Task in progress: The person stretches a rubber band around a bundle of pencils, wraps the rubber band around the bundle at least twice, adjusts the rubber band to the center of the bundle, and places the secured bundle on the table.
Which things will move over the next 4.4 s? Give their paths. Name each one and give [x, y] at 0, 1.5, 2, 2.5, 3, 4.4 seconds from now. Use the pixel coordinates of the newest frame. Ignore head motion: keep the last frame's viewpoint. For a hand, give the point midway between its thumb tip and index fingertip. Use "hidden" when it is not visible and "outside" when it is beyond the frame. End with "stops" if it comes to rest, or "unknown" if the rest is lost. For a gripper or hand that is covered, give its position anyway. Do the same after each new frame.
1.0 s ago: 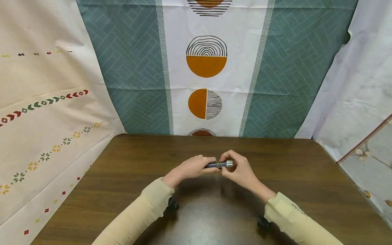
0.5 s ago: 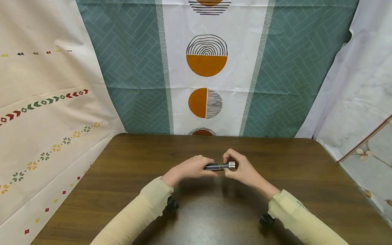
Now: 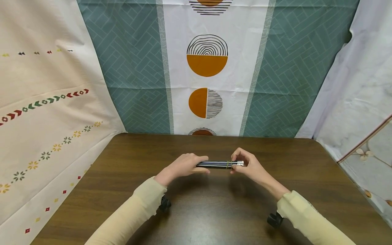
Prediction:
yellow-green rubber band: [228, 165] [229, 166] [228, 165] [228, 167] [226, 166] [221, 168]
left hand: [204, 171] [212, 166] [212, 166] [212, 167] [212, 166] [215, 169]
right hand: [231, 165] [225, 167] [228, 165] [227, 168] [224, 166] [219, 169]

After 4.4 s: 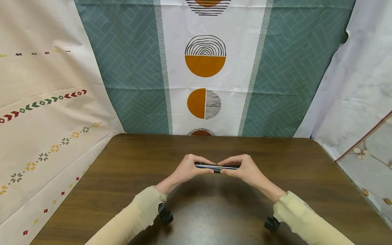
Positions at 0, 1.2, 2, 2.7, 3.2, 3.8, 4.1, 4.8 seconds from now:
bundle of dark pencils: [217, 167] [218, 165] [218, 165] [218, 157] [220, 159] stops
yellow-green rubber band: [219, 168] [219, 165] [218, 165] [217, 156] [219, 159] stops
left hand: [213, 169] [214, 167] [211, 167] [198, 154] [200, 156] stops
right hand: [218, 169] [217, 167] [222, 167] [233, 158] [234, 161] stops

